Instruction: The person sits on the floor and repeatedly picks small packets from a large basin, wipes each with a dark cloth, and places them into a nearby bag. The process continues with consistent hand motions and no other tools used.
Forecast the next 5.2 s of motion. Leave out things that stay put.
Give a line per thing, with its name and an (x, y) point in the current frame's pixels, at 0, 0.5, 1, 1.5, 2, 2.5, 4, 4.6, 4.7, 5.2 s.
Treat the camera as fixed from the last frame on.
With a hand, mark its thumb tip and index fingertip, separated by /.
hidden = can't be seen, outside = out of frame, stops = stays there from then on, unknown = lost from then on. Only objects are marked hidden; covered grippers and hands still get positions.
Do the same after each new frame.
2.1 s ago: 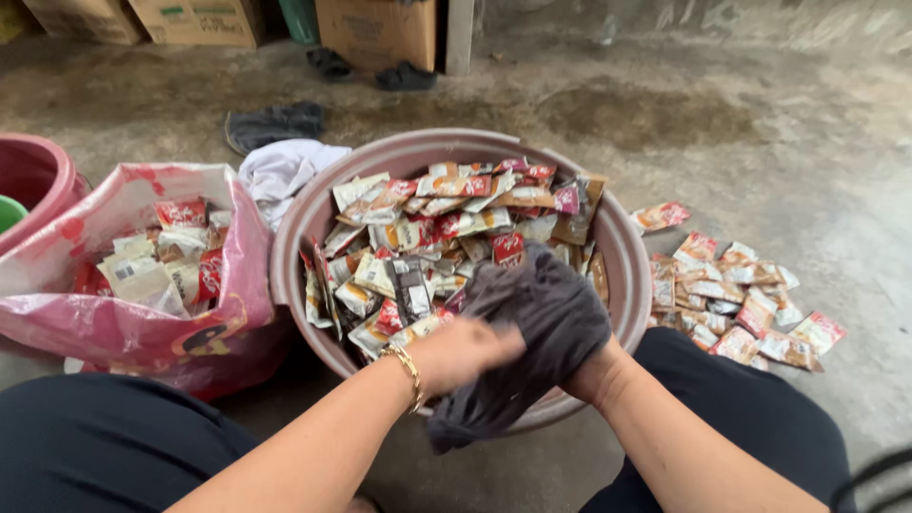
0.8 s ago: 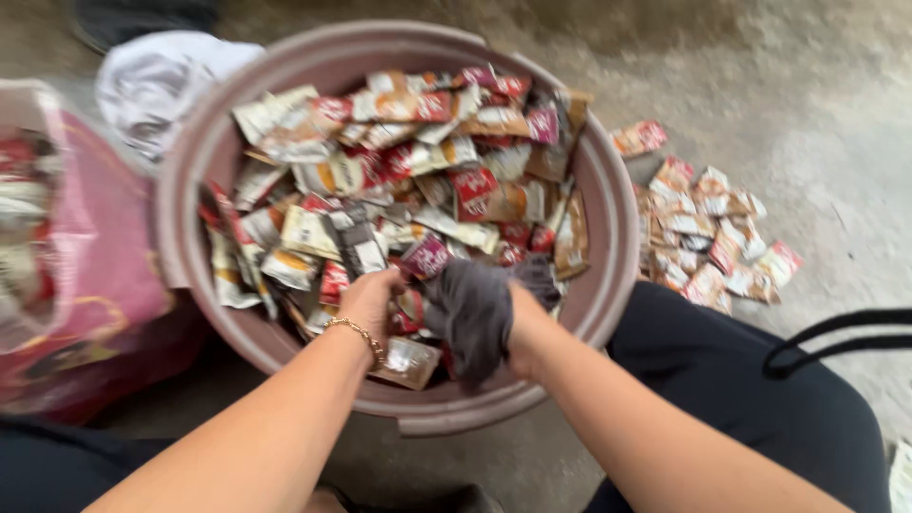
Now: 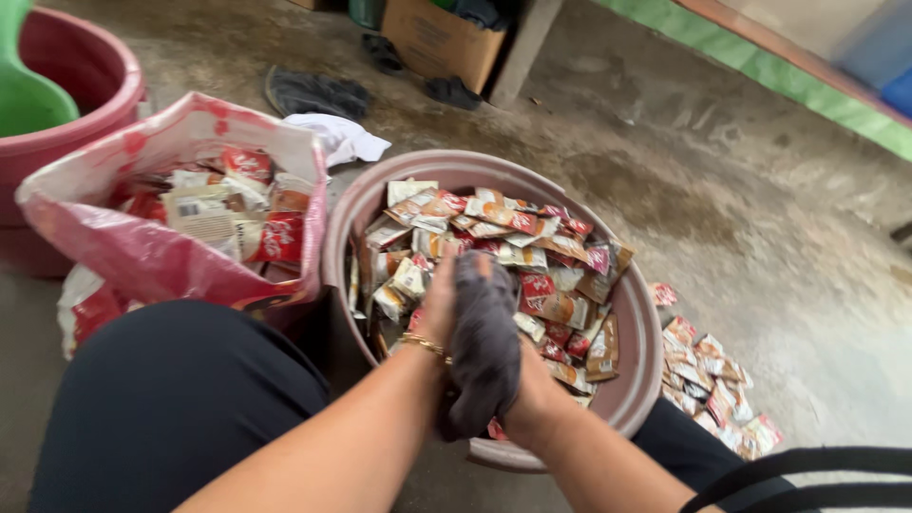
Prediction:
dark gray cloth: (482, 345) (472, 350) (463, 341) (484, 341) (548, 312) (560, 289) (516, 297) (434, 320) (440, 317) (441, 340)
white and red coffee packet: hidden hidden hidden hidden (485, 300) (518, 326) (450, 295) (428, 256) (436, 251) (446, 262)
left hand: (449, 235)/(488, 263) (420, 244)/(468, 262) (402, 236)/(460, 263) (432, 252)/(494, 277) (471, 288)/(498, 254) (532, 301)/(531, 299) (438, 253)/(463, 267) (421, 243)/(453, 261) (422, 242)/(453, 263) (438, 249)/(467, 275)
right hand: (478, 325)/(463, 305) (455, 317)/(434, 307) (498, 276)/(454, 297) (501, 260)/(465, 302) (524, 268)/(510, 266) (564, 251)/(549, 251) (528, 290)/(521, 264) (439, 341)/(429, 277) (439, 322)/(440, 291) (450, 311)/(444, 294)

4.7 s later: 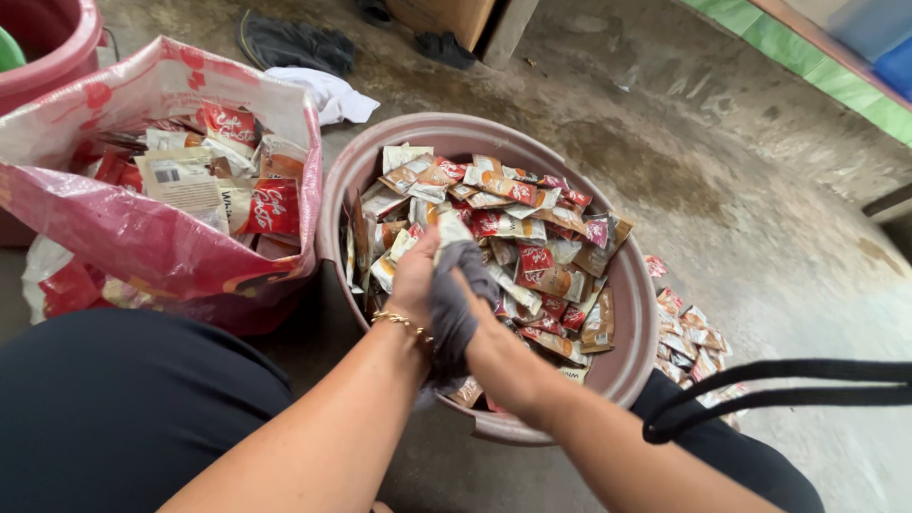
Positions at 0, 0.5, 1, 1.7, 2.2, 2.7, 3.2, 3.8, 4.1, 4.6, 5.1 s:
dark gray cloth: (456, 302) (457, 327) (534, 303) (538, 308) (518, 335) (532, 363) (520, 378) (515, 340) (505, 345) (502, 347) (555, 351)
white and red coffee packet: (452, 232) (465, 244) (490, 281) (510, 298) (525, 413) (438, 293) (296, 210) stops
white and red coffee packet: hidden hidden hidden hidden (416, 331) (416, 331) (416, 331) (383, 313) (428, 303) (536, 336) (601, 355)
left hand: (433, 220)/(467, 244) (452, 229)/(485, 258) (479, 234)/(514, 232) (508, 293)/(510, 264) (510, 349)/(510, 320) (403, 269)/(398, 255) (319, 178)/(330, 183) (380, 316)/(368, 314) (409, 287)/(410, 282) (519, 288)/(543, 297) (564, 284)/(572, 313)
right hand: (457, 308)/(454, 274) (471, 298)/(458, 277) (533, 236)/(501, 242) (536, 237)/(523, 250) (536, 293)/(524, 277) (588, 318)/(573, 323) (570, 341)/(555, 346) (537, 312)/(516, 304) (545, 305)/(524, 301) (522, 314)/(505, 288) (551, 297)/(533, 307)

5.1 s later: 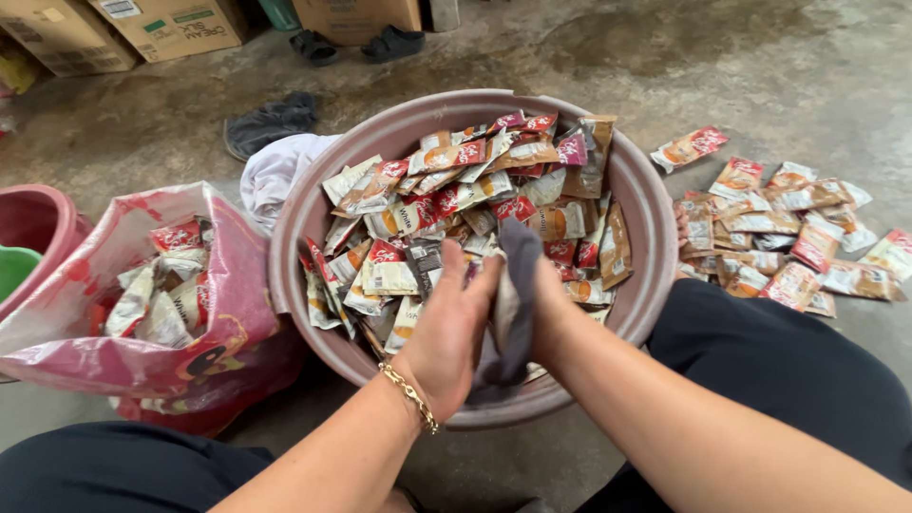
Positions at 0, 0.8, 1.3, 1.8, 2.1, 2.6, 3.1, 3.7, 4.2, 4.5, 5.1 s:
dark gray cloth: (516, 302) (498, 326) (492, 326) (501, 304) (500, 299) (506, 296) (473, 321) (519, 303) (520, 296) (515, 321) (530, 323)
white and red coffee packet: (502, 299) (440, 278) (420, 238) (478, 230) (474, 230) (475, 230) (421, 264) (497, 312) (500, 344) (491, 346) (447, 327)
left hand: (439, 243)/(507, 259) (419, 234)/(416, 230) (383, 227)/(367, 212) (447, 260)/(447, 257) (442, 257)/(450, 257) (444, 257)/(453, 255) (340, 231)/(419, 220) (488, 288)/(510, 282) (486, 273)/(529, 292) (506, 316)/(528, 296) (414, 345)/(432, 317)
right hand: (490, 250)/(471, 269) (475, 258)/(449, 270) (495, 244)/(462, 270) (503, 236)/(503, 225) (506, 229)/(500, 224) (510, 224)/(499, 224) (461, 274)/(456, 271) (511, 245)/(475, 279) (507, 252)/(471, 298) (502, 270)/(484, 283) (550, 241)/(540, 235)

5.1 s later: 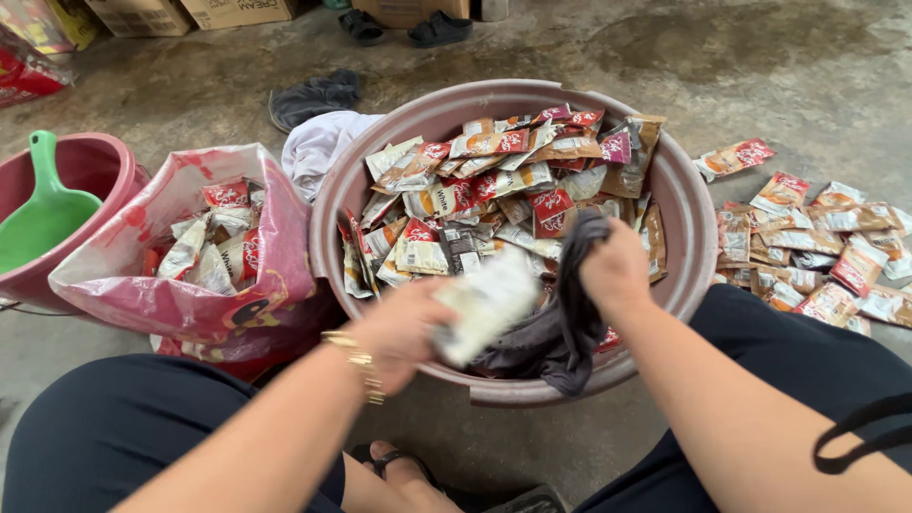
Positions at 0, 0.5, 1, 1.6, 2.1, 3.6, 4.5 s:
dark gray cloth: (563, 313) (537, 301) (516, 294) (509, 297) (483, 291) (519, 309) (529, 309)
white and red coffee packet: (487, 304) (165, 240) stops
white and red coffee packet: hidden hidden (362, 225) (417, 238) hidden (482, 257) (372, 198)
left hand: (450, 318)/(469, 293) (257, 200)/(231, 185) (376, 243)/(354, 237) (401, 202)/(398, 205) (476, 210)/(499, 229) (443, 213)/(479, 237) (321, 202)/(338, 196)
right hand: (595, 233)/(585, 227) (582, 234)/(570, 225) (517, 256)/(510, 249) (516, 254)/(506, 240) (486, 263)/(491, 243) (531, 220)/(525, 224) (563, 230)/(558, 225)

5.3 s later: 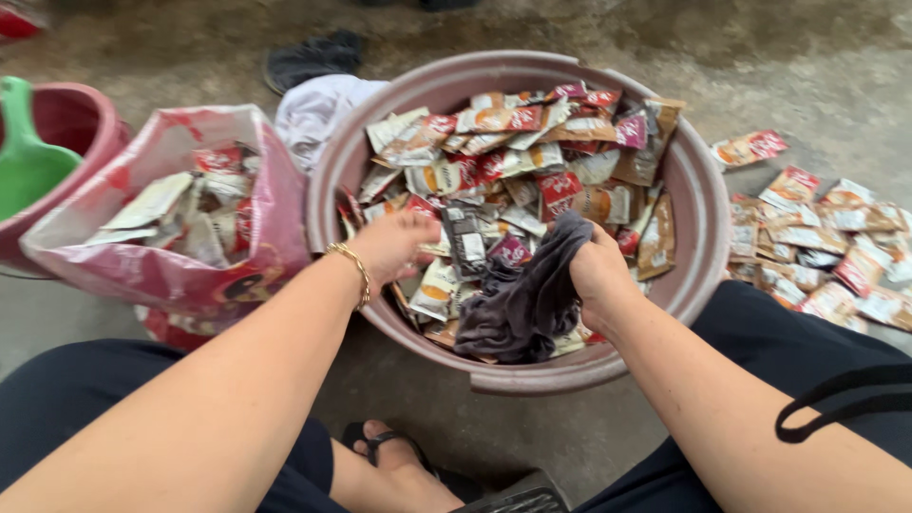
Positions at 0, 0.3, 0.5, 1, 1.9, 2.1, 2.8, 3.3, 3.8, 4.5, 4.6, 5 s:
dark gray cloth: (527, 296) (529, 289) (518, 282) (523, 278) (526, 294) (514, 286) (531, 292) (539, 307) (479, 270) (396, 240) (426, 244) (444, 266)
white and red coffee packet: (435, 289) (435, 289) (435, 289) (472, 289) (402, 201) (414, 211) (469, 250) (503, 274) (425, 220) (411, 245) (409, 248) (403, 259)
left hand: (434, 231)/(435, 233) (436, 285)/(424, 279) (439, 290)/(426, 283) (469, 302)/(459, 296) (420, 171)/(459, 167) (414, 185)/(446, 196) (514, 234)/(551, 267) (501, 251)/(507, 264) (412, 201)/(425, 186) (368, 184)/(391, 186) (387, 192)/(411, 196) (374, 183)/(401, 182)
right hand: (561, 220)/(551, 223) (556, 224)/(547, 227) (537, 229)/(529, 232) (522, 235)/(515, 242) (538, 227)/(523, 232) (512, 245)/(498, 233) (555, 224)/(516, 240) (535, 258)/(520, 230) (466, 199)/(447, 209) (391, 186)/(389, 210) (408, 165)/(404, 190) (408, 209)/(404, 202)

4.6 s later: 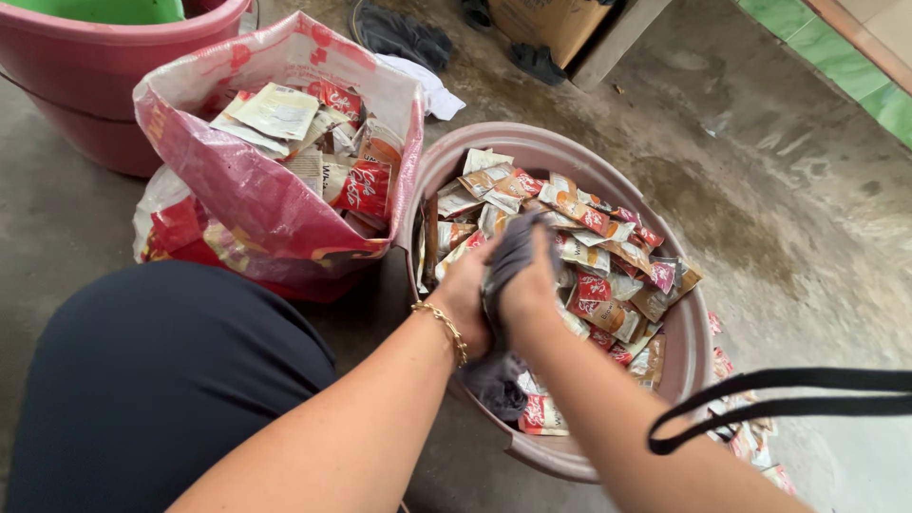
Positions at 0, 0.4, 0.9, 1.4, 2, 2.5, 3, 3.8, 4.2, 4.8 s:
dark gray cloth: (502, 292) (512, 322) (465, 242) (567, 331) (500, 328) (539, 328) (540, 305) (553, 301) (563, 285) (538, 322)
white and red coffee packet: (499, 292) (480, 296) (299, 123) (314, 130) stops
white and red coffee packet: hidden hidden hidden hidden hidden (552, 269) (548, 246) (559, 244) (541, 339) (549, 252)
left hand: (504, 232)/(536, 254) (487, 213)/(515, 228) (359, 174)/(405, 183) (467, 264)/(473, 271) (483, 290)/(480, 294) (484, 262)/(486, 269) (511, 239)/(556, 257) (504, 222)/(588, 256) (501, 231)/(583, 259) (486, 214)/(564, 238)
right hand: (537, 223)/(502, 232) (509, 255)/(502, 245) (473, 136)/(456, 158) (632, 275)/(624, 275) (482, 298)/(493, 266) (563, 293)/(555, 286) (535, 306)/(545, 263) (562, 287)/(572, 250) (567, 262)/(552, 253) (536, 302)/(532, 277)

